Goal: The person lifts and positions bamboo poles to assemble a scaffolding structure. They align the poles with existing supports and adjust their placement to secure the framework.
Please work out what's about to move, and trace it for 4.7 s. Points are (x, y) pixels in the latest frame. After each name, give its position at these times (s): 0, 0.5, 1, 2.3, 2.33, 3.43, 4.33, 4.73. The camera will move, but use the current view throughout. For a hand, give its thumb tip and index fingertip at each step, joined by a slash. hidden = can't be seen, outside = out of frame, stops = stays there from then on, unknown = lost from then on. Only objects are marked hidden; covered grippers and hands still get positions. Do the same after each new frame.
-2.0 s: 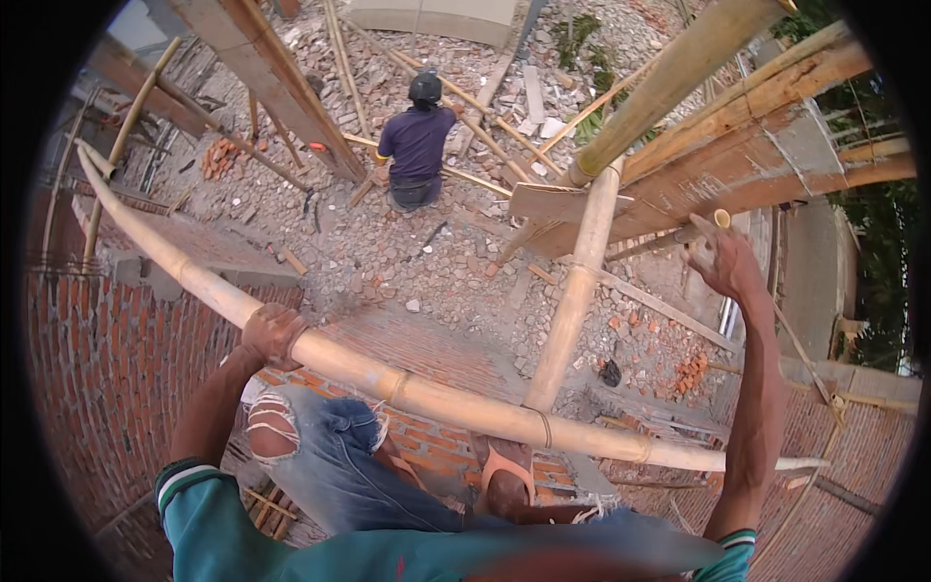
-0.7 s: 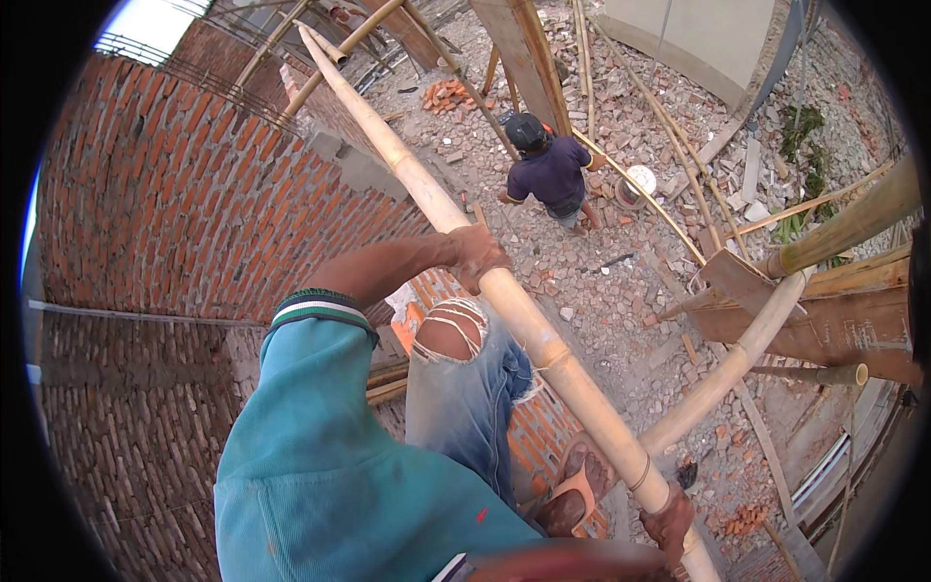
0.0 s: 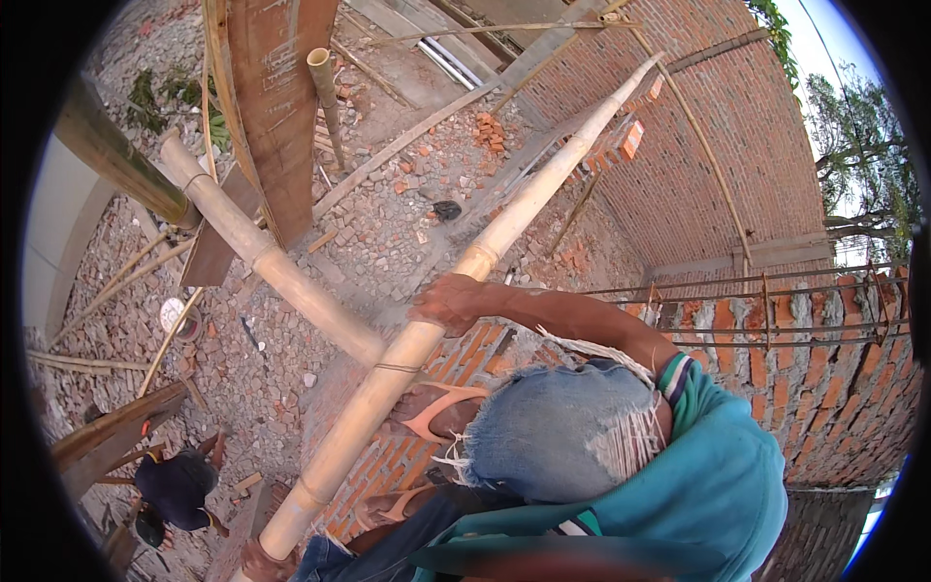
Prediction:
left hand: (280, 541)/(253, 528) (268, 519)/(240, 508) (297, 543)/(266, 535) (294, 543)/(270, 539) (293, 543)/(270, 539) (297, 538)/(271, 533) (296, 546)/(278, 528) (294, 545)/(280, 525)
right hand: (446, 330)/(416, 317) (447, 333)/(416, 317) (456, 323)/(428, 303) (259, 95)/(239, 51) (239, 65)/(223, 28) (411, 238)/(378, 209) (464, 300)/(430, 280) (464, 297)/(435, 284)

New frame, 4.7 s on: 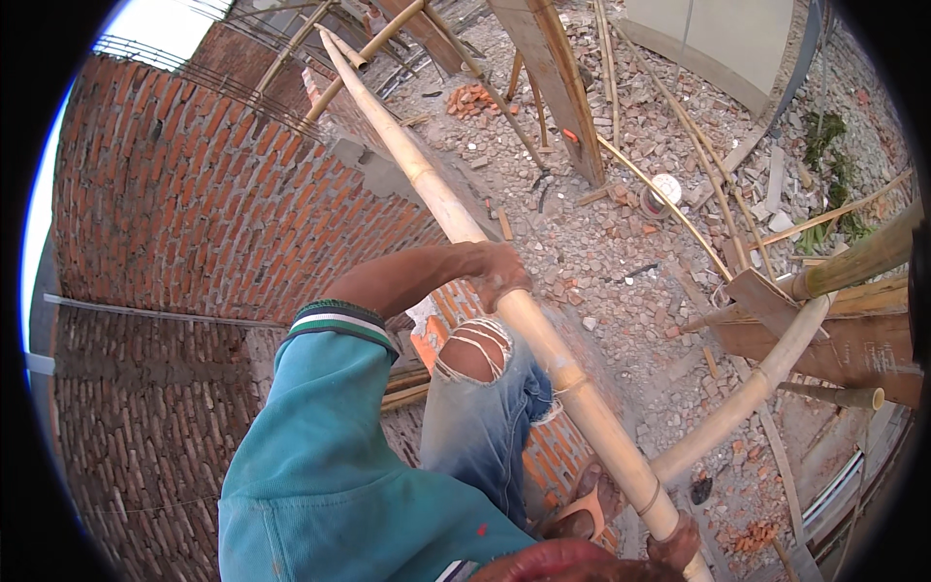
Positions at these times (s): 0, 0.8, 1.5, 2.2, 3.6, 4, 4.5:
left hand: (489, 305)/(513, 299) (488, 310)/(515, 299) (478, 311)/(506, 292) (476, 312)/(501, 291) (469, 288)/(489, 271) (474, 277)/(490, 262) (490, 283)/(508, 266)
right hand: (657, 537)/(679, 516) (658, 536)/(678, 519) (647, 540)/(673, 520) (645, 540)/(670, 520) (642, 530)/(667, 510) (642, 525)/(667, 505) (641, 523)/(668, 500)

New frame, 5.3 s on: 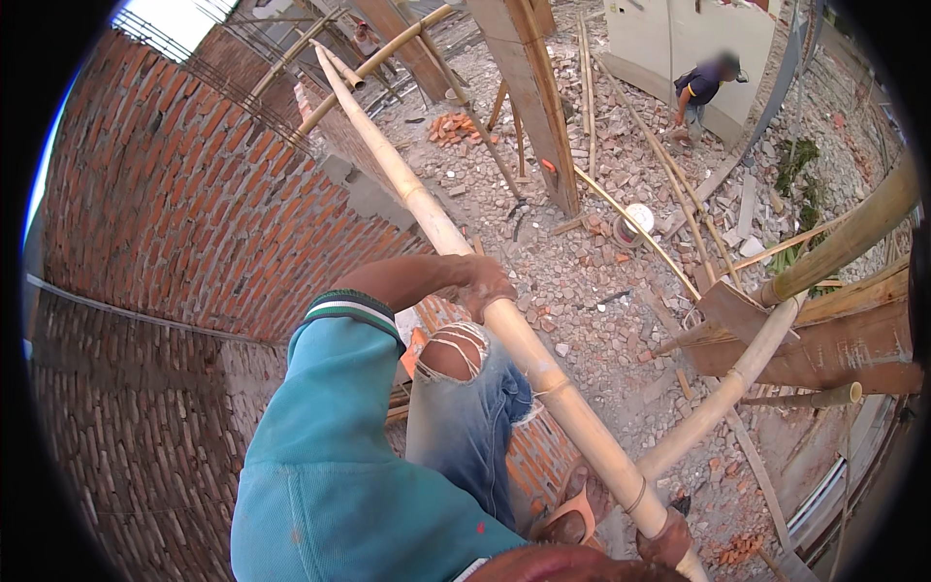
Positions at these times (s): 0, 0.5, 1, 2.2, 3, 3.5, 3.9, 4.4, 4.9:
left hand: (475, 321)/(499, 308) (469, 324)/(496, 305) (465, 323)/(489, 301) (460, 319)/(481, 295) (451, 312)/(474, 288) (457, 320)/(479, 294) (461, 321)/(482, 297) (462, 322)/(484, 298) (463, 314)/(486, 295)

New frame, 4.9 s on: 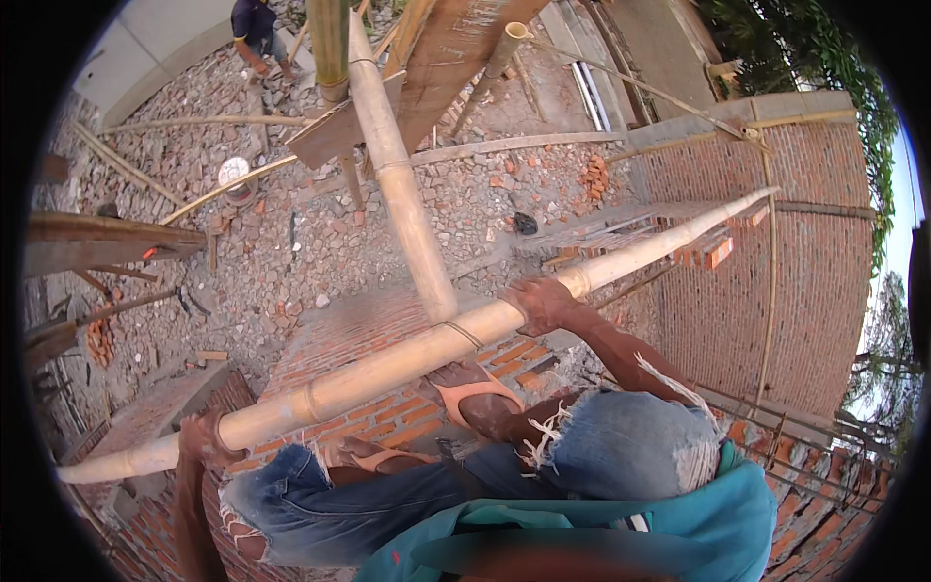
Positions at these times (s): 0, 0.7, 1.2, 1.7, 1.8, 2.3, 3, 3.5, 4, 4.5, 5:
left hand: (242, 452)/(225, 422) (227, 459)/(211, 427) (337, 355)/(336, 326) (373, 400)/(370, 346) (371, 397)/(367, 346) (382, 400)/(377, 346) (369, 375)/(359, 349) (332, 342)/(317, 332) (312, 332)/(293, 321) (291, 329)/(276, 321) (254, 344)/(241, 339)
right hand: (522, 325)/(504, 294) (505, 324)/(489, 297) (502, 317)/(489, 300) (497, 317)/(485, 295) (492, 323)/(483, 292) (493, 283)/(501, 241) (495, 289)/(500, 245) (490, 287)/(490, 250) (479, 294)/(480, 261) (461, 297)/(466, 271) (447, 297)/(465, 292)

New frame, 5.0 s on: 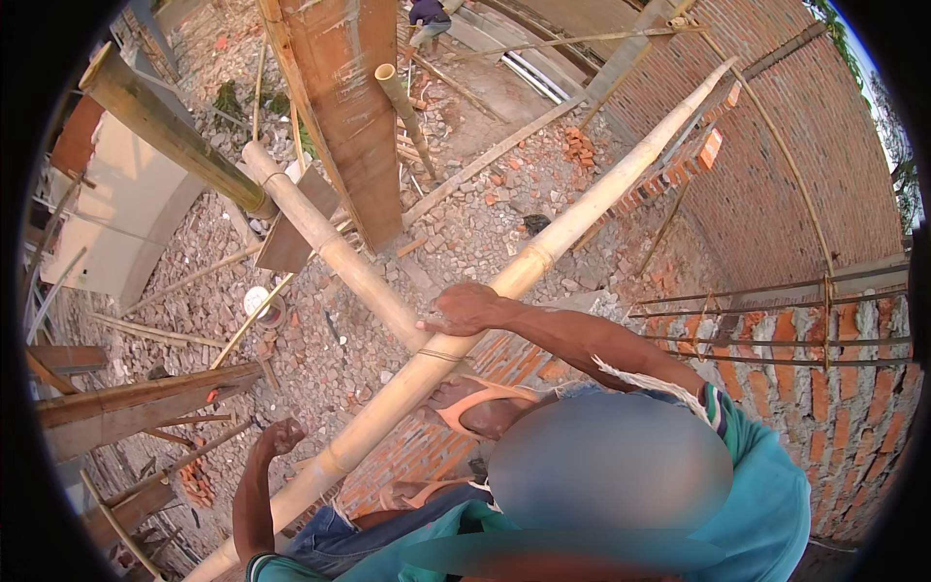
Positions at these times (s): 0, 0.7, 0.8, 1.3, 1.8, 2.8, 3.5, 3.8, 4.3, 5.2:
left hand: (306, 431)/(296, 431) (314, 422)/(304, 432) (311, 420)/(301, 430) (311, 424)/(295, 432) (307, 420)/(296, 428) (300, 415)/(288, 422) (289, 448)/(281, 446) (303, 414)/(295, 415) (311, 426)/(303, 423) (306, 424)/(292, 427)
right hand: (423, 328)/(448, 316) (417, 328)/(447, 321) (417, 328)/(448, 321) (419, 327)/(446, 319) (422, 327)/(453, 318) (429, 213)/(426, 204) (246, 390)/(187, 436) (343, 451)/(337, 443) (440, 76)/(388, 32) (492, 304)/(477, 278)

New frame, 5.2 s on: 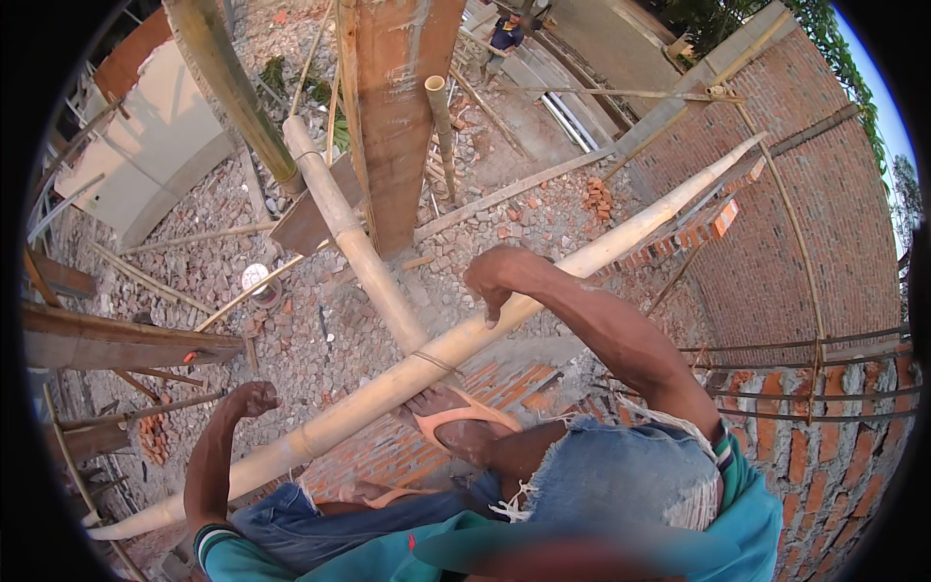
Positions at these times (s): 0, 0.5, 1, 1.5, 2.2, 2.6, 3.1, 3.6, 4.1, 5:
right hand: (494, 323)/(483, 297) (489, 334)/(481, 316) (488, 332)/(480, 310) (493, 299)/(493, 286) (588, 144)/(571, 133) (537, 196)/(536, 187) (494, 364)/(507, 360) (492, 363)/(504, 359) stops

